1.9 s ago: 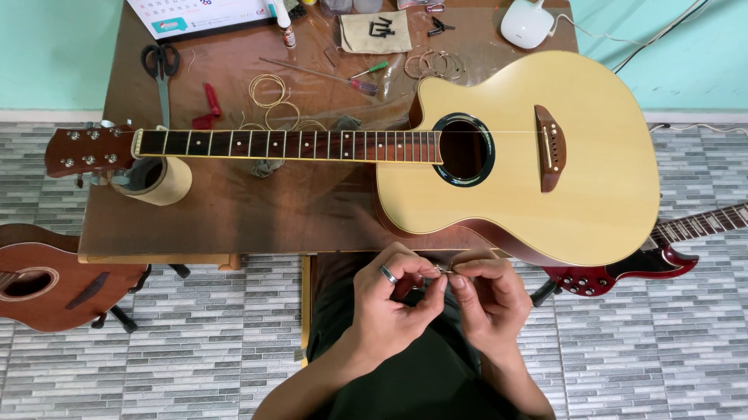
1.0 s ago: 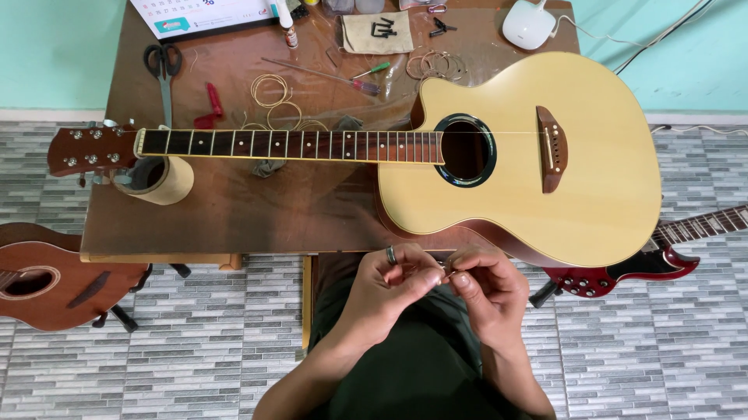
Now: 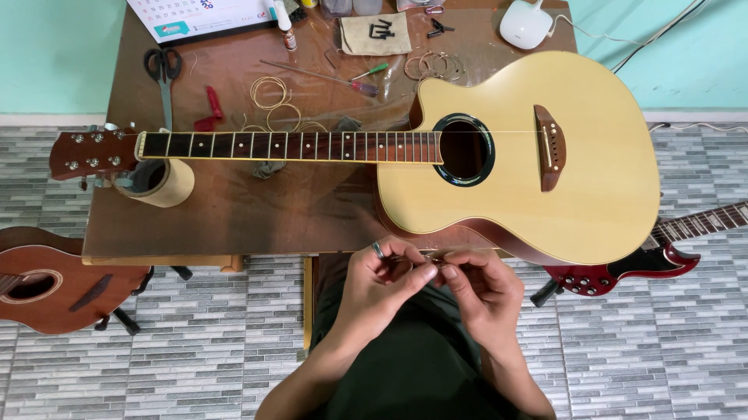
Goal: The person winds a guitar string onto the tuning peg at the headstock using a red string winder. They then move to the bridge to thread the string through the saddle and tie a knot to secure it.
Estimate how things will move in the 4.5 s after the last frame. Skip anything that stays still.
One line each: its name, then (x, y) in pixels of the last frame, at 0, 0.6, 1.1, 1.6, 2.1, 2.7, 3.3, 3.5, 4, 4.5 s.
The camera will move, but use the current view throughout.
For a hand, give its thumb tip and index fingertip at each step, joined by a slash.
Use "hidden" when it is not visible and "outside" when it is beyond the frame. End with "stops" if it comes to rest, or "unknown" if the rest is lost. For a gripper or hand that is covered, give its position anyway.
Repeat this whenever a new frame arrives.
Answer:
left hand: (434, 270)/(423, 266) (413, 255)/(407, 259) (424, 256)/(424, 249) (416, 252)/(426, 248) (422, 259)/(420, 251) (418, 255)/(417, 252) (427, 254)/(429, 245) (407, 243)/(414, 241) (416, 250)/(421, 247) (433, 265)/(428, 264)
right hand: (447, 270)/(447, 263) (444, 262)/(446, 255) (474, 243)/(470, 246) (421, 255)/(430, 242) (442, 255)/(447, 244) (432, 265)/(443, 243) (432, 262)/(442, 248) (426, 267)/(437, 253) (434, 255)/(435, 249) (435, 260)/(435, 257)

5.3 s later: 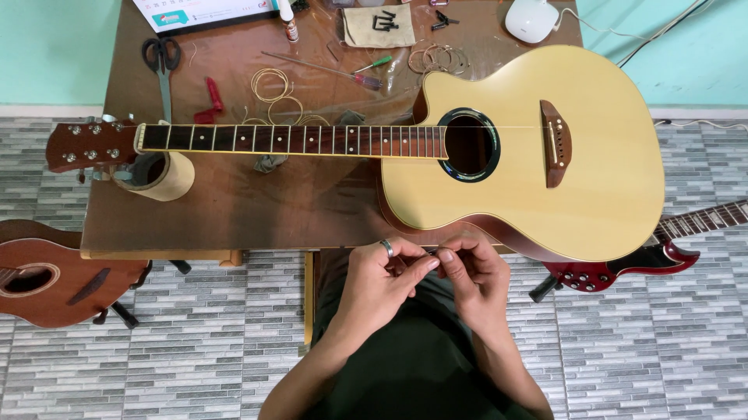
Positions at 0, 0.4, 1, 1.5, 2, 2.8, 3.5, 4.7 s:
left hand: (431, 263)/(429, 261) (429, 254)/(434, 244) (420, 252)/(425, 252) (428, 264)/(432, 256) (431, 257)/(435, 247) (434, 269)/(442, 260) (426, 253)/(427, 247) (416, 240)/(413, 236)
right hand: (443, 250)/(441, 252) (439, 251)/(442, 254) (440, 264)/(441, 267) (436, 258)/(435, 262) (444, 250)/(442, 260) (452, 239)/(449, 248) (439, 256)/(434, 257) (434, 246)/(434, 251)

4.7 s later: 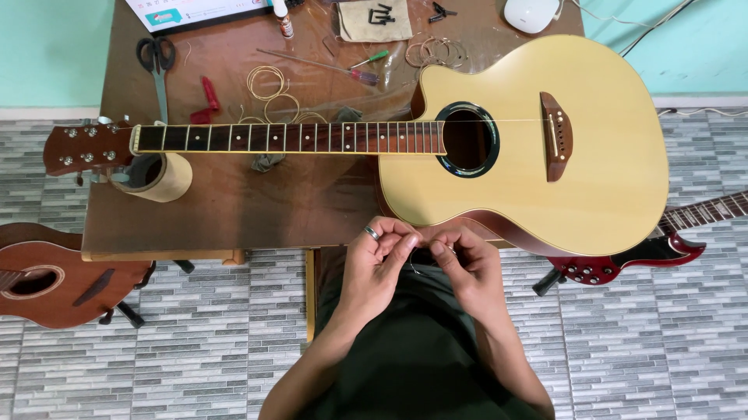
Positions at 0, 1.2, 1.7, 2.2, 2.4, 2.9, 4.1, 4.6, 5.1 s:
coiled metal guitar string: (430, 251) (427, 250) (426, 247) (425, 253) (425, 261) (417, 257) (418, 267) (424, 248) (429, 250)
left hand: (413, 238)/(411, 234) (417, 245)/(423, 240) (418, 246)/(425, 243) (421, 262)/(413, 223) (409, 260)/(404, 228) (406, 251)/(407, 247) (410, 257)/(418, 249) (410, 258)/(410, 248) (426, 264)/(423, 255)
right hand: (432, 244)/(432, 248) (430, 249)/(434, 252) (433, 244)/(434, 253) (432, 247)/(432, 256) (437, 246)/(438, 255) (424, 255)/(425, 265) (433, 254)/(433, 261) (449, 246)/(450, 242) (443, 246)/(444, 248)

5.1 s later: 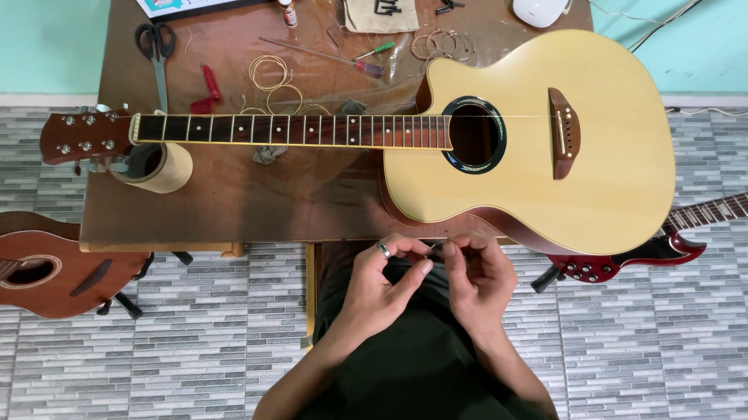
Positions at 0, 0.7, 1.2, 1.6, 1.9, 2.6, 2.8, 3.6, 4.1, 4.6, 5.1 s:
coiled metal guitar string: (435, 247) (415, 244) (425, 248) (427, 257) (426, 260) (420, 260) (414, 265) (415, 270) (431, 272) stops
left hand: (432, 261)/(429, 252) (397, 234)/(406, 234) (400, 259)/(392, 219) (416, 257)/(432, 243) (414, 257)/(420, 251) (406, 245)/(412, 246) (400, 241)/(405, 241) (404, 246)/(404, 234) (420, 265)/(420, 251) (412, 250)/(411, 241) (425, 260)/(421, 246)
right hand: (449, 243)/(450, 245) (469, 234)/(464, 231) (427, 250)/(435, 243) (429, 260)/(441, 262) (435, 269)/(457, 268) (450, 254)/(457, 249) (448, 251)/(452, 247) (432, 261)/(437, 253) (444, 252)/(448, 247) (446, 269)/(454, 241) (442, 247)/(437, 245)

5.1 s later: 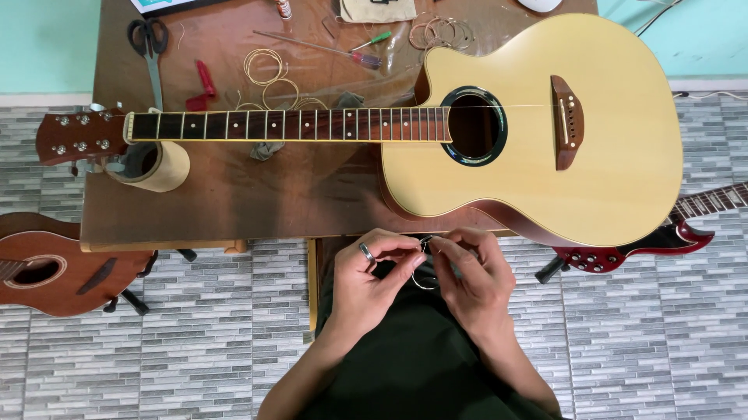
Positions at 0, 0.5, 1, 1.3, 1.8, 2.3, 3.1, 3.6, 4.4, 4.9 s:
coiled metal guitar string: (428, 264) (425, 262) (425, 257) (424, 262) (419, 265) (418, 250) (417, 245) (419, 246) (412, 239) (415, 241)
left hand: (422, 257)/(418, 242) (420, 256)/(410, 229) (413, 246)/(406, 228) (410, 248)/(403, 239) (410, 257)/(418, 252) (412, 247)/(414, 234) (409, 240)/(410, 238) (418, 245)/(417, 240) (408, 230)/(406, 234) (414, 237)/(410, 238)
right hand: (440, 243)/(435, 241) (440, 244)/(442, 245) (442, 246)/(444, 250) (448, 250)/(452, 250) (436, 256)/(435, 250) (429, 258)/(433, 247) (420, 257)/(422, 246) (429, 249)/(427, 241) (419, 246)/(418, 243) (428, 243)/(426, 243)

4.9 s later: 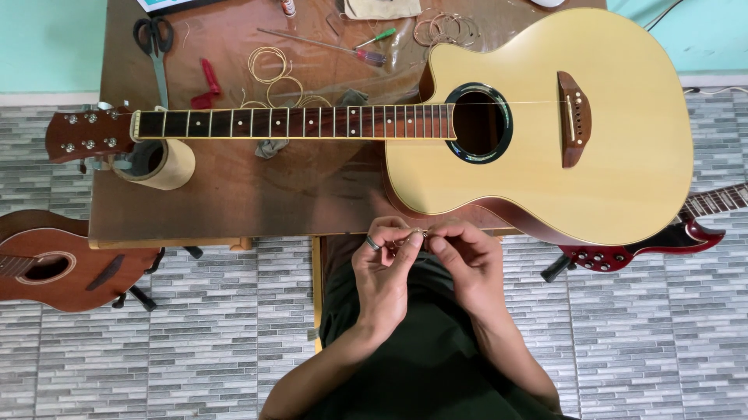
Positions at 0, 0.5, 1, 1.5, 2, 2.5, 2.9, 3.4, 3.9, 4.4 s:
coiled metal guitar string: (421, 239) (429, 253) (432, 257) (434, 260) (426, 267) (418, 260) (420, 252) (417, 264) stops
left hand: (419, 235)/(416, 235) (407, 248)/(401, 217) (412, 244)/(416, 234) (412, 246)/(419, 239) (423, 263)/(427, 245) (424, 251)/(424, 248) (424, 240)/(425, 242) (421, 237)/(421, 239) (423, 242)/(419, 242) (416, 240)/(414, 239)
right hand: (434, 241)/(432, 241) (436, 233)/(435, 231) (440, 234)/(437, 233) (451, 241)/(443, 241) (443, 256)/(436, 260) (435, 254)/(427, 253) (424, 250)/(429, 243) (444, 243)/(449, 245) (437, 262)/(433, 254) (434, 263)/(436, 243)

